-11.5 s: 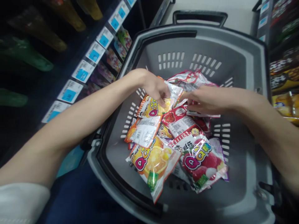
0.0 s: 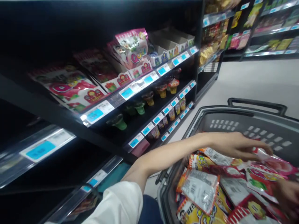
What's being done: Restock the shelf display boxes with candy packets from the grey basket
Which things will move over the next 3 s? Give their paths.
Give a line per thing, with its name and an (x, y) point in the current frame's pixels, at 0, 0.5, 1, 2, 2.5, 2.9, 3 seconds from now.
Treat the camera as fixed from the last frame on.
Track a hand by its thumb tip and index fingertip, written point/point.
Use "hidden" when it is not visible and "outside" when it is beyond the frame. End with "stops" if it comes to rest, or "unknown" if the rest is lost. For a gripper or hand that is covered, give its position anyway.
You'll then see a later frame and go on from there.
grey shopping basket: (231, 171) (231, 171) (231, 171) (231, 171) (231, 171) (251, 150) (254, 148)
purple grape QQ candy packet: hidden (288, 165) (276, 136) (270, 149) (278, 143) (237, 118) (236, 117)
left hand: (264, 164)/(271, 160) (263, 175)/(289, 142) (265, 148)/(259, 137) (257, 118)/(234, 130) (261, 111)/(247, 124) (237, 99)/(229, 111) (235, 98)/(228, 110)

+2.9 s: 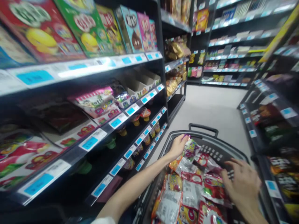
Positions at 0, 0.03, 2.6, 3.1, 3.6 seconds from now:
grey shopping basket: (199, 180) (200, 179) (198, 175) (197, 171) (197, 173)
left hand: (188, 135)/(186, 143) (188, 134)/(185, 142) (154, 81)/(152, 80) unknown
right hand: (225, 168)/(227, 164) (228, 167)/(228, 163) (235, 172)/(247, 172) (234, 169)/(246, 169) (235, 166)/(246, 163)

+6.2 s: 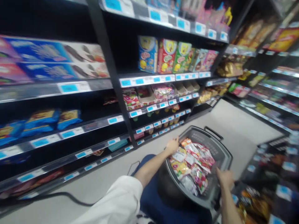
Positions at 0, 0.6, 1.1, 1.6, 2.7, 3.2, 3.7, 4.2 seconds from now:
grey shopping basket: (196, 167) (185, 171) (187, 170) (186, 174) (186, 171) (186, 171) (190, 164) (190, 164)
yellow QQ candy packet: (180, 154) (180, 154) (180, 154) (173, 159) (172, 154) (171, 155) (166, 177) (163, 192)
left hand: (179, 143)/(178, 136) (170, 152)/(168, 143) (172, 150)/(172, 142) (173, 176)/(177, 168) (168, 147)/(169, 153) (169, 148)/(167, 154) (169, 169)/(169, 170) (169, 180)/(161, 185)
right hand: (217, 166)/(221, 172) (211, 182)/(219, 184) (211, 179)/(219, 182) (212, 180)/(220, 183) (211, 180)/(219, 183) (209, 178)/(217, 174) (177, 187)/(181, 183) (174, 216)/(175, 211)

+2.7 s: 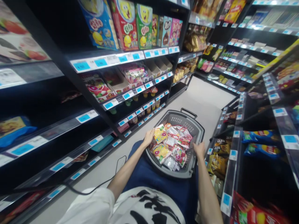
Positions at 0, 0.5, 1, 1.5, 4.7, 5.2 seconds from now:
grey shopping basket: (175, 143) (174, 143) (176, 136) stops
yellow QQ candy packet: (160, 134) (160, 135) (162, 154) (163, 166) (156, 141) (156, 140)
left hand: (155, 128)/(157, 134) (156, 129)/(156, 135) (160, 146)/(161, 147) (162, 154)/(157, 160) (162, 149)/(161, 149) (160, 147)/(162, 146)
right hand: (194, 143)/(199, 143) (192, 141)/(197, 137) (169, 156)/(172, 153) (171, 175)/(172, 172) unknown

